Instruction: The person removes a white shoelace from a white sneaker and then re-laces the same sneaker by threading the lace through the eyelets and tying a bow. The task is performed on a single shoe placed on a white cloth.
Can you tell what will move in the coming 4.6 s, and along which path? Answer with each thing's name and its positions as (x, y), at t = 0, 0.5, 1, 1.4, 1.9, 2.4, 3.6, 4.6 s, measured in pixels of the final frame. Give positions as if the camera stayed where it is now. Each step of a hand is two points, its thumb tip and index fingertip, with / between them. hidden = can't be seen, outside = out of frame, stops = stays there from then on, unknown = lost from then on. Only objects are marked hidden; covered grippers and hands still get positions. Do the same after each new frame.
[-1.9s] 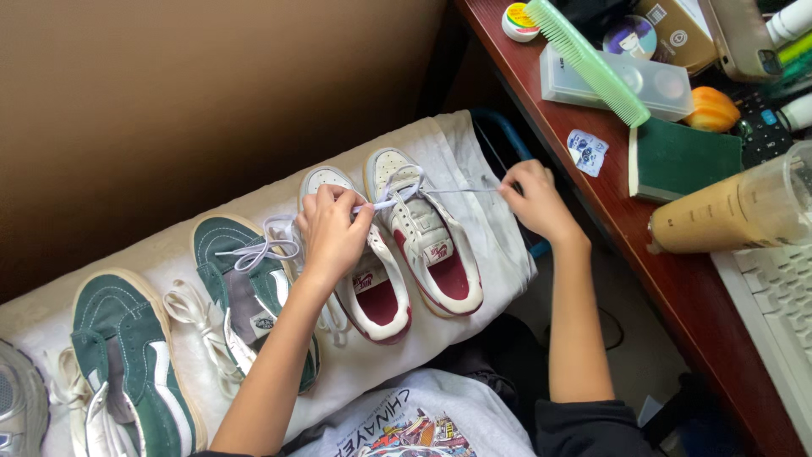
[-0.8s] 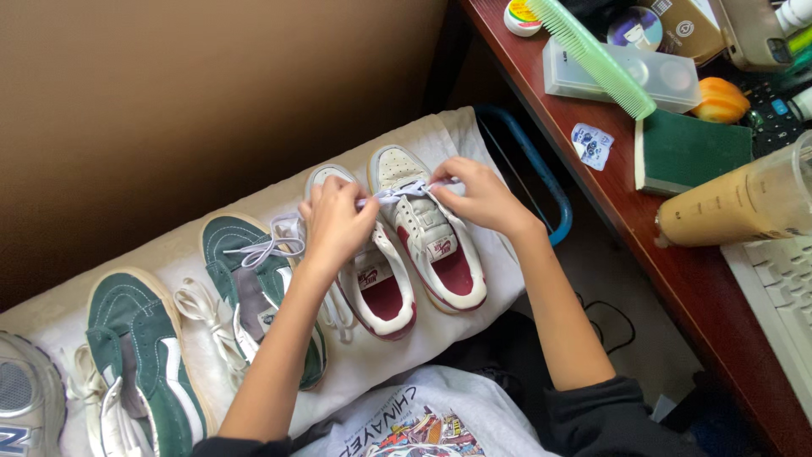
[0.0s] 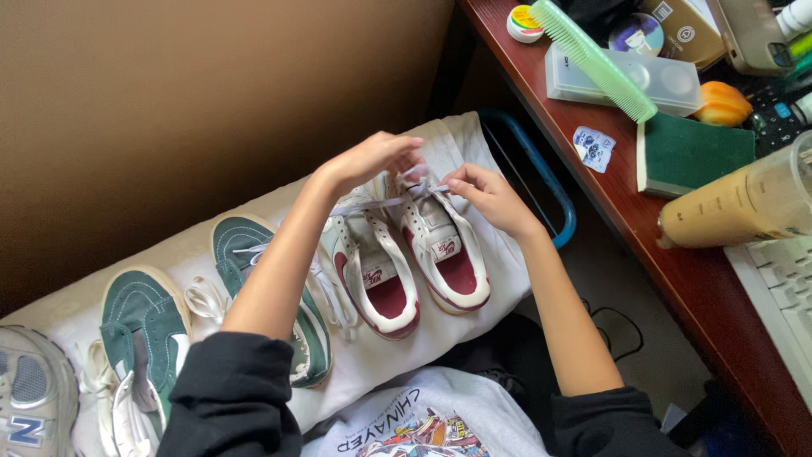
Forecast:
white shoelace: (416, 192) (419, 191) (422, 189) (421, 188) (416, 192) (418, 191) (454, 191) (466, 192)
left hand: (418, 141)/(420, 171) (399, 185)/(407, 187) (408, 183)/(402, 190) (409, 182)/(399, 191) (392, 176)/(406, 181) (399, 182)/(405, 182) (440, 200)/(439, 181) (468, 194)/(457, 178)
right hand: (451, 183)/(445, 189) (466, 178)/(463, 177) (445, 186)/(439, 186) (456, 169)/(440, 174) (454, 181)/(435, 176) (437, 183)/(447, 185) (472, 179)/(478, 194) (470, 206)/(466, 211)

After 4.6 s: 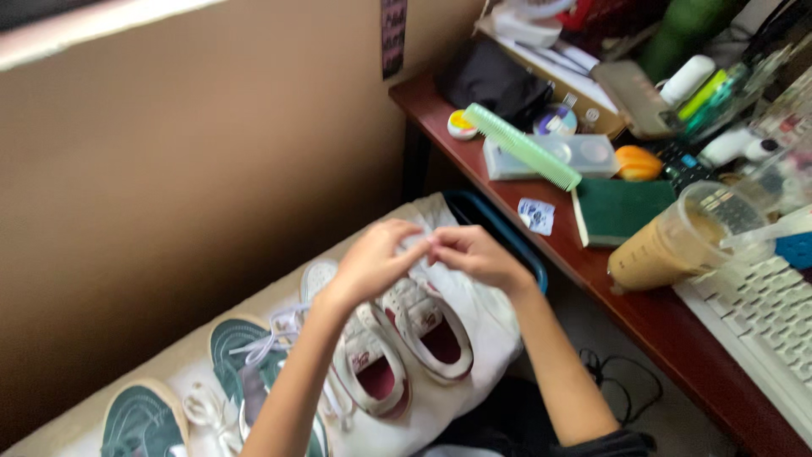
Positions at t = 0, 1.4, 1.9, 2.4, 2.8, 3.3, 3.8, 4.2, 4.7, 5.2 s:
white shoelace: (429, 241) (417, 238) (406, 243) (386, 248) (384, 247) (380, 249) (381, 251) (379, 250) (369, 256) (336, 269)
white and maroon sneaker: (421, 317) (421, 317) (414, 288) (409, 282) stops
left hand: (429, 241)/(419, 231) (372, 183)/(382, 212) (394, 253)/(380, 271) (390, 261)/(364, 268) (390, 272)/(372, 278) (368, 273)/(370, 275) (374, 274)/(373, 271) (375, 264)/(374, 262) (356, 266)/(353, 269) (269, 291)/(264, 293)
right hand: (435, 253)/(433, 258) (500, 254)/(511, 260) (429, 236)/(424, 230) (399, 247)/(400, 246) (396, 253)/(396, 250) (392, 258)/(392, 255) (390, 262)/(392, 258) stops

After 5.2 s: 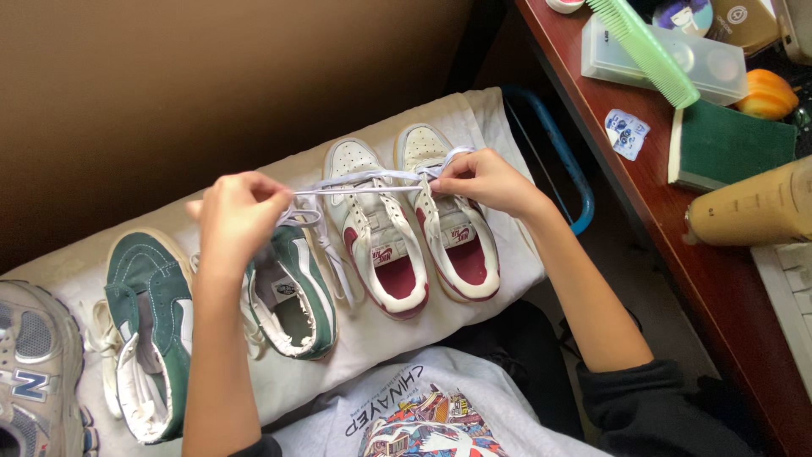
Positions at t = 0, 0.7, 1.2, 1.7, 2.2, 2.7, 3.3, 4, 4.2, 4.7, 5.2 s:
white shoelace: (368, 185) (415, 175) (372, 188) (417, 178) (384, 190) (377, 197) (357, 199) (423, 181) (418, 182) (417, 182) (366, 170)
white and maroon sneaker: (450, 218) (445, 221) (446, 225) (437, 227) (449, 225) (453, 224) (454, 222) (449, 222) (450, 220) (449, 257) (449, 257)
left hand: (290, 196)/(285, 197) (405, 181)/(391, 189) (304, 188)/(301, 180) (404, 187)/(392, 189) (342, 203)/(329, 213) (293, 217)/(285, 225) (198, 238)/(187, 256) (416, 187)/(407, 188) (403, 197)/(400, 195) (410, 175)/(405, 179) (338, 163)/(330, 185)
right hand: (435, 187)/(435, 191) (437, 185)/(437, 189) (436, 187)/(441, 194) (443, 190)/(452, 195) (443, 186)/(450, 187) (448, 179)/(458, 184) (448, 154)/(438, 169) (445, 197)/(440, 140) (445, 199)/(435, 146) (430, 174)/(416, 168) (398, 176)/(392, 188)

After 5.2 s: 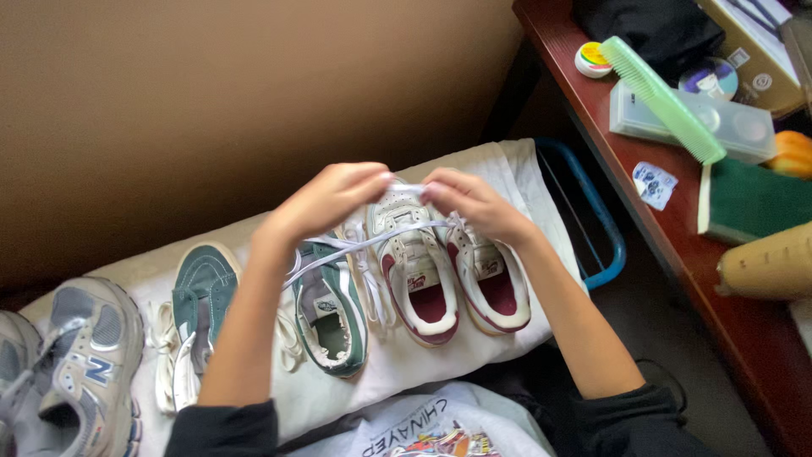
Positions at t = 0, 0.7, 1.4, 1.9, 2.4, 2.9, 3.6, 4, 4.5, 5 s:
white shoelace: (406, 190) (395, 204) (392, 182) (447, 222) (490, 208) (461, 204) (470, 194) (474, 204) (465, 191) (429, 190)
white and maroon sneaker: (481, 258) (481, 258) (481, 258) (481, 258) (496, 246) (486, 239) (486, 239) (486, 239) (475, 239) (479, 239)
left hand: (384, 181)/(374, 201) (382, 194)/(374, 202) (332, 147)/(330, 173) (443, 174)/(444, 172) (482, 204)/(479, 204) (452, 177)/(443, 173) (466, 203)/(456, 198) (469, 214)/(461, 210) (470, 214)/(465, 214) (472, 203)/(467, 204)
right hand: (433, 197)/(426, 209) (417, 199)/(414, 195) (429, 191)/(429, 187) (506, 218)/(515, 212) (492, 230)/(505, 218) (477, 229)/(492, 217) (539, 423)/(541, 440) (475, 230)/(491, 206) (493, 208)/(494, 205) (498, 208)/(494, 206)

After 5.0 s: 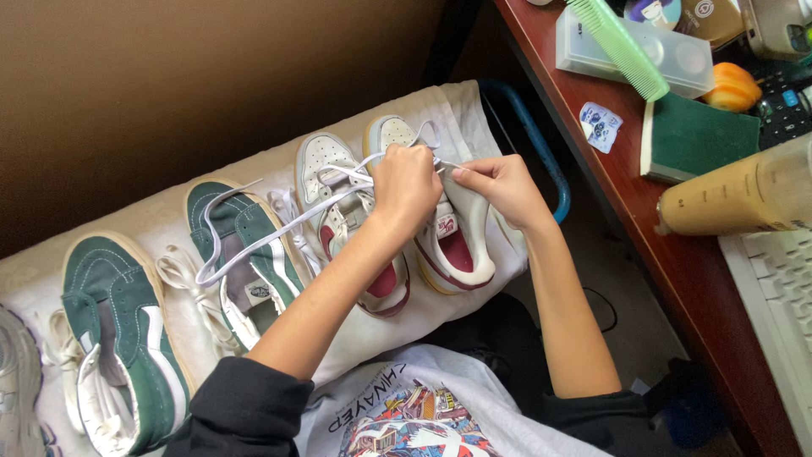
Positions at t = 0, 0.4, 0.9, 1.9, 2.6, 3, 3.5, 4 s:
white shoelace: (381, 159) (379, 163) (424, 164) (425, 161) (422, 165) (440, 169) (437, 166) (430, 169)
left hand: (428, 171)/(424, 172) (437, 169)/(430, 168) (425, 197)/(394, 140) (420, 202)/(378, 143) (418, 203)/(391, 152) (426, 164)/(417, 169) (422, 135)/(406, 159) (417, 146)/(424, 162)
right hand: (457, 175)/(453, 171) (468, 163)/(450, 171) (519, 139)/(516, 138) (465, 171)/(466, 167) (532, 166)/(529, 169) (456, 177)/(462, 173) (504, 156)/(495, 167) (458, 175)/(458, 172)

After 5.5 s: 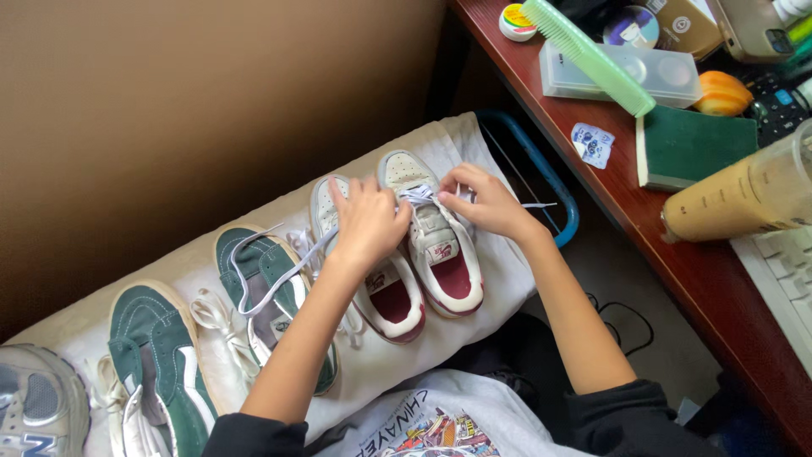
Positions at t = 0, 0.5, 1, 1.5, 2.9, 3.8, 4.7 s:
white shoelace: (419, 197) (422, 194) (465, 189) (465, 172) (416, 186) (417, 194) (378, 216)
left hand: (405, 201)/(386, 204) (400, 206)/(392, 219) (466, 196)/(462, 187) (444, 113)/(478, 117) (434, 211)/(400, 211) (408, 208)/(409, 220) (314, 239)/(310, 242)
right hand: (443, 201)/(447, 193) (462, 186)/(452, 195) (481, 183)/(483, 204) (506, 178)/(501, 198) (445, 179)/(443, 179) (421, 211)/(425, 207) (432, 209)/(433, 214)

